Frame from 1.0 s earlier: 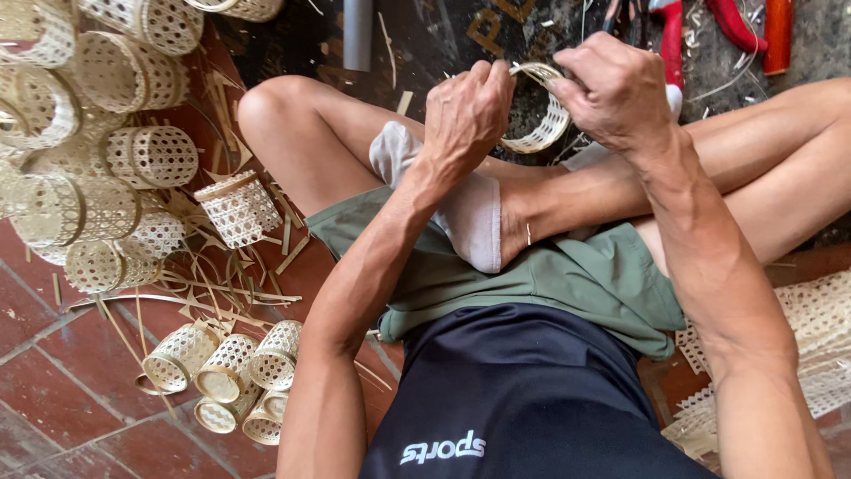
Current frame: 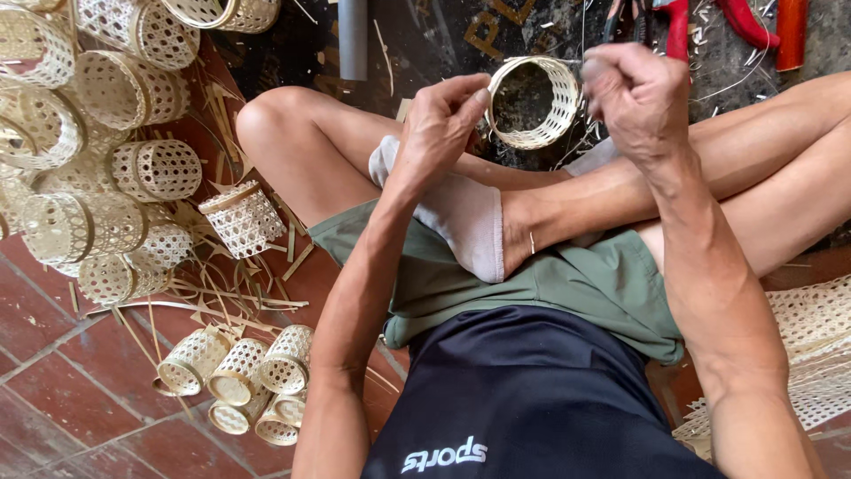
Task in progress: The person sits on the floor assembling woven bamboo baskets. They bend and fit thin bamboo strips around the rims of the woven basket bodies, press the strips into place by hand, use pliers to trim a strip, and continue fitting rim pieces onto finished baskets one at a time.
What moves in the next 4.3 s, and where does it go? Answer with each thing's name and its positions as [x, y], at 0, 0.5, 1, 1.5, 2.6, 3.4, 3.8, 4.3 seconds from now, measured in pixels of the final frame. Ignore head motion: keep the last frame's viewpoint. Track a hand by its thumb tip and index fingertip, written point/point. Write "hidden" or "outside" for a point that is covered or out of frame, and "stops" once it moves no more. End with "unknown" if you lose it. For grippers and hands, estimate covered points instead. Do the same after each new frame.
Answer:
woven bamboo basket with open ends: [532, 102] [532, 105] [524, 109] [500, 86] [475, 63] [482, 72] [473, 79] [484, 51]
left hand: [490, 96]/[491, 78] [496, 108]/[498, 82] [479, 90]/[489, 76] [459, 84]/[468, 72] [440, 54]/[437, 60] [434, 73]/[435, 80] [408, 76]/[411, 83] [375, 53]/[382, 56]
right hand: [579, 70]/[580, 59] [561, 113]/[564, 76] [561, 93]/[564, 56] [529, 89]/[543, 83] [502, 15]/[502, 21] [503, 37]/[509, 44] [492, 52]/[504, 48] outside

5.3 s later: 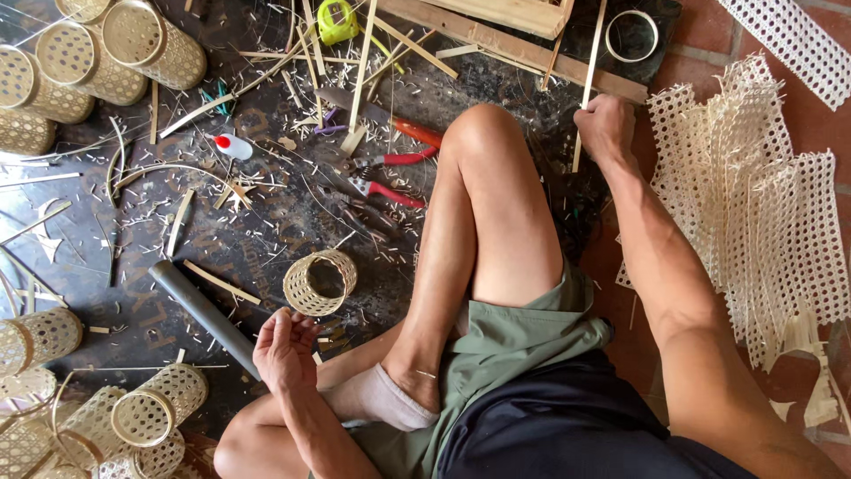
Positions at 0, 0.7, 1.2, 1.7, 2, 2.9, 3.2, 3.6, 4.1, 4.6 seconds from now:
flat bamboo strip: [589, 80] [588, 73] [552, 81] stops
long thin bamboo strip: hidden hidden hidden hidden hidden hidden hidden [209, 17] [346, 147] [413, 191]
gray plastic pipe: [207, 318] [207, 318] [191, 282] [189, 307] [187, 311] [188, 318] stops
left hand: [279, 316]/[287, 313] [272, 302]/[271, 303] [234, 297]/[197, 299] [223, 309]/[183, 317] [223, 311]/[181, 320] [285, 277]/[268, 262] [279, 272]/[264, 258] [245, 254]/[240, 247] [336, 299]/[352, 297] [358, 356]/[359, 350]
right hand: [581, 111]/[581, 121] [581, 80]/[593, 81] [330, 79]/[335, 83] [326, 113]/[328, 116] [332, 89]/[330, 74] unknown

